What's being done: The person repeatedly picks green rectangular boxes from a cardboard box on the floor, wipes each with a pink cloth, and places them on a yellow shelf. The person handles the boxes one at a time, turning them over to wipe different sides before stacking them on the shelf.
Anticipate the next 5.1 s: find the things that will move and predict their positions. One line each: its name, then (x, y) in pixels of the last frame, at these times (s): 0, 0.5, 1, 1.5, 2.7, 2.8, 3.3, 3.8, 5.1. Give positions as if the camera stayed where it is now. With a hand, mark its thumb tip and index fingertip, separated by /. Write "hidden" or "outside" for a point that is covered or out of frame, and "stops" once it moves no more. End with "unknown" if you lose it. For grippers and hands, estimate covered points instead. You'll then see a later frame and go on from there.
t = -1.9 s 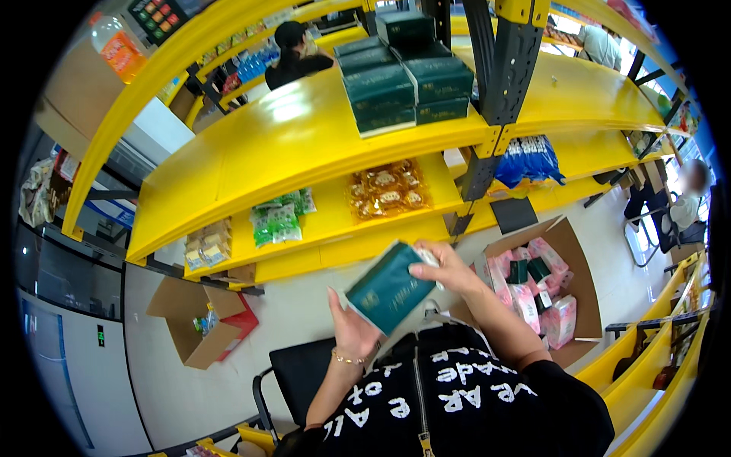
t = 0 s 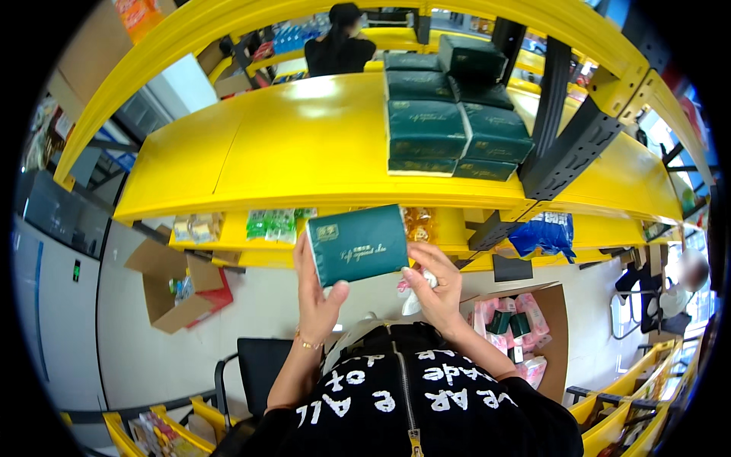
green tissue pack: (358, 244) (358, 114) (405, 42) (413, 50) (419, 55) stops
pink and white cloth: (415, 288) (430, 168) (451, 69) (453, 75) (457, 75) (458, 78) (492, 262) hidden hidden
left hand: (344, 278)/(314, 232) (336, 155)/(313, 118) (388, 39)/(373, 28) (396, 49)/(379, 38) (405, 51)/(383, 47) (407, 51)/(384, 47) (354, 89)/(345, 79) (407, 337)/(404, 323) (408, 403)/(403, 400)
right hand: (406, 272)/(407, 249) (418, 139)/(420, 125) (437, 46)/(438, 39) (443, 52)/(442, 48) (451, 51)/(457, 42) (453, 53)/(457, 44) (477, 241)/(467, 231) (480, 381)/(481, 374) (490, 325)/(501, 316)

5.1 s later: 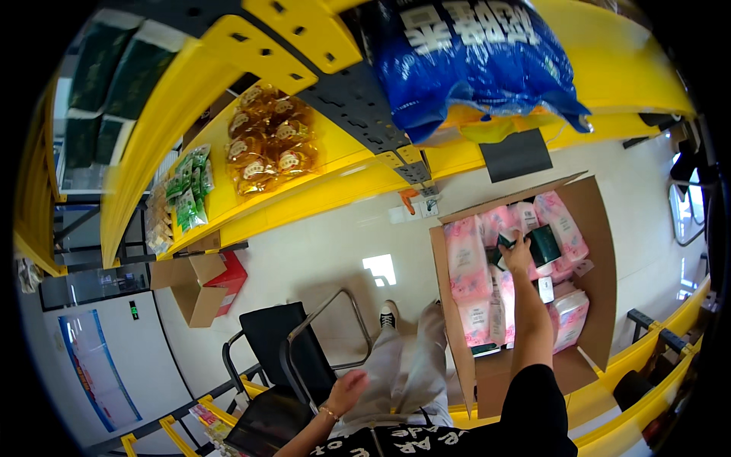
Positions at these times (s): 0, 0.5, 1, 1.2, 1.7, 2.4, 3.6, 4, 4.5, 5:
green tissue pack: (504, 250) (400, 378) (270, 404) (233, 391) (183, 394) (176, 398) (172, 382) (190, 400) (176, 391) (164, 394)
pink and white cloth: hidden hidden (358, 339) (299, 355) (176, 372) (190, 376) (188, 389) (178, 369) (184, 398) (178, 392)
left hand: (367, 380)/(365, 375) (363, 365)/(381, 352) (264, 377)/(287, 359) (234, 361)/(252, 343) (192, 377)/(200, 347) (182, 381)/(191, 329) (183, 370)/(182, 345) (197, 379)/(202, 349) (180, 376)/(185, 342) (189, 394)/(183, 355)
right hand: (502, 248)/(516, 232) (407, 373)/(414, 337) (346, 317)/(341, 302) (247, 391)/(229, 355) (170, 379)/(172, 353) (179, 373)/(185, 355) (196, 404)/(176, 365) (169, 379)/(168, 335) (188, 412)/(170, 369) (187, 413)/(170, 369)

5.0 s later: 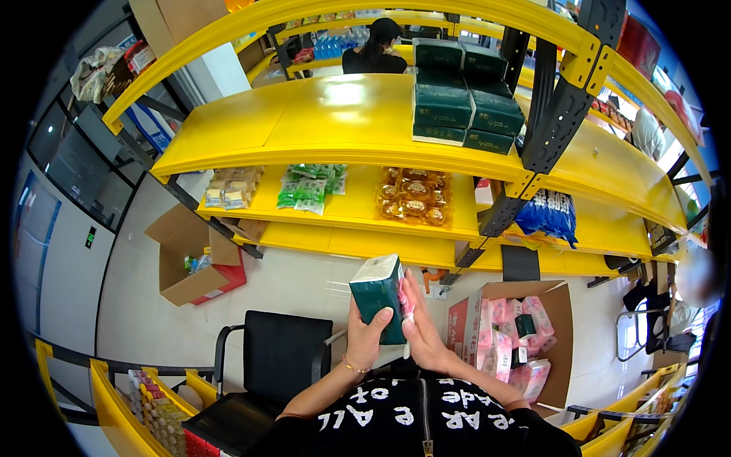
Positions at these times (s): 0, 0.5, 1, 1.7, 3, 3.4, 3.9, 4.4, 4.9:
green tissue pack: (380, 299) (394, 308) (399, 295) (346, 276) (348, 275) (379, 283) (380, 287) (373, 288) (379, 288)
pink and white cloth: (407, 298) (430, 284) (435, 280) (403, 296) (410, 281) (410, 281) (418, 278) (410, 294) (424, 298)
left hand: (391, 310)/(377, 283) (388, 316)/(394, 293) (400, 308)/(377, 270) (354, 285)/(328, 260) (342, 275)/(346, 267) (369, 276)/(389, 272) (371, 280)/(386, 275) (359, 279)/(362, 272) (348, 281)/(352, 275)
right hand: (406, 319)/(407, 278) (419, 291)/(417, 260) (415, 292)/(424, 259) (396, 298)/(394, 278) (397, 286)/(402, 259) (400, 292)/(403, 263) (414, 281)/(417, 256) (404, 309)/(392, 286) (406, 305)/(422, 279)

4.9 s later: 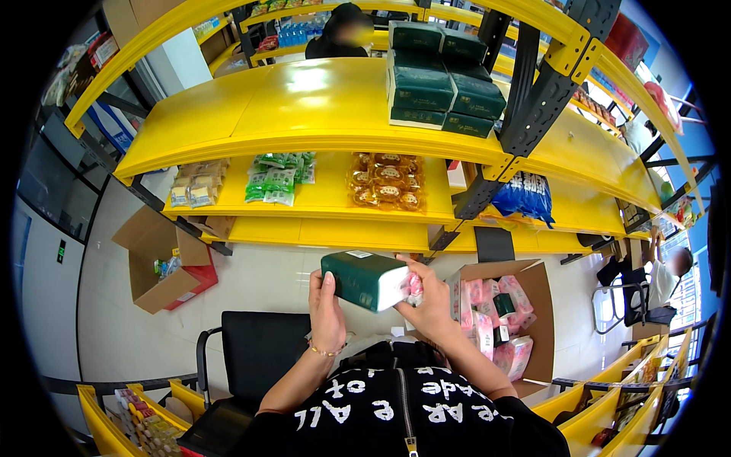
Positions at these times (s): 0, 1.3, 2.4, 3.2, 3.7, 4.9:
green tissue pack: (364, 281) (356, 269) (340, 241) (341, 242) (315, 249) (354, 206)
pink and white cloth: (412, 288) (408, 288) (383, 278) (390, 275) (358, 280) (403, 232)
left hand: (331, 276)/(334, 269) (312, 277)/(320, 266) (315, 274)/(301, 240) (308, 261)/(300, 239) (268, 258)/(278, 243) (317, 225)/(306, 192)
right hand: (394, 296)/(409, 268) (389, 279)/(388, 265) (365, 280)/(377, 248) (368, 275)/(380, 242) (338, 284)/(352, 244) (382, 224)/(391, 196)

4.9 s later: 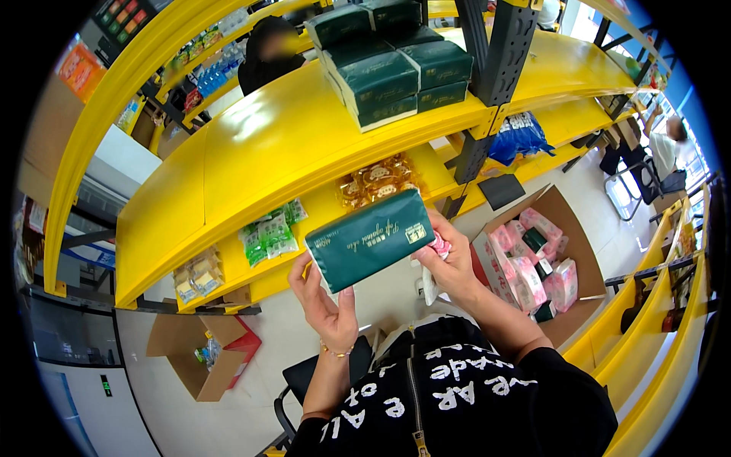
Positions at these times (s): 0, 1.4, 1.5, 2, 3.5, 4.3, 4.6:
green tissue pack: (370, 240) (402, 18) (402, 17) (404, 20) (412, 22) stops
pink and white cloth: (437, 251) (439, 38) (439, 38) (440, 40) (508, 331) hidden hidden
left hand: (347, 285)/(319, 259) (386, 52)/(379, 29) (388, 53)/(380, 29) (387, 54)/(380, 32) (442, 308)/(441, 296) (477, 330)/(473, 329) (468, 337)/(462, 338)
right hand: (413, 253)/(407, 219) (434, 20)/(437, 15) (435, 20)/(437, 17) (435, 22)/(436, 20) (504, 317)/(505, 319) (535, 277)/(543, 272) (537, 283)/(545, 275)

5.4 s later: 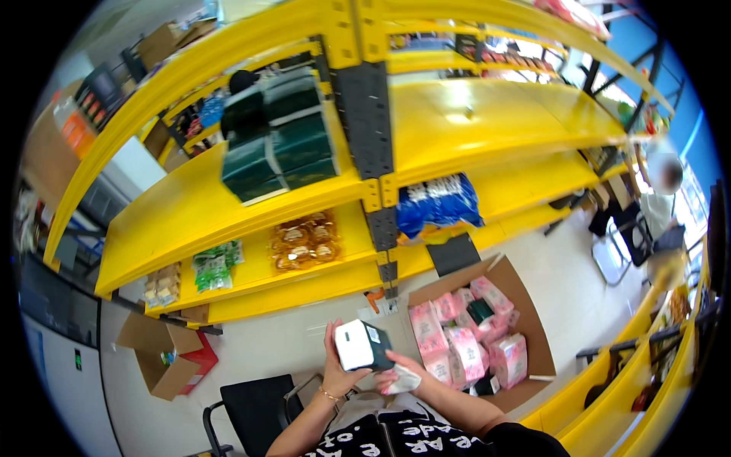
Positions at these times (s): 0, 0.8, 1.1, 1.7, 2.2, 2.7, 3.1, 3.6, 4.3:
green tissue pack: (362, 346) (238, 372) (252, 372) (269, 391) (274, 389) (277, 395) (281, 363) (258, 368) (256, 381)
pink and white cloth: (401, 378) (256, 375) (236, 391) (265, 358) (272, 369) (303, 366) (324, 347) (278, 358) (295, 369)
left hand: (373, 370)/(332, 324) (230, 378)/(233, 338) (244, 383)/(252, 348) (257, 404)/(264, 359) (258, 402)/(271, 362) (259, 416)/(255, 369) (266, 390)/(251, 356) (279, 376)/(240, 358) (266, 390)/(233, 353)
right hand: (389, 349)/(380, 366) (255, 383)/(243, 342) (244, 393)/(222, 355) (262, 360)/(257, 320) (266, 369)/(256, 343) (299, 363)/(287, 353) (319, 341)/(316, 325) (281, 357)/(270, 331) (288, 360)/(279, 345)

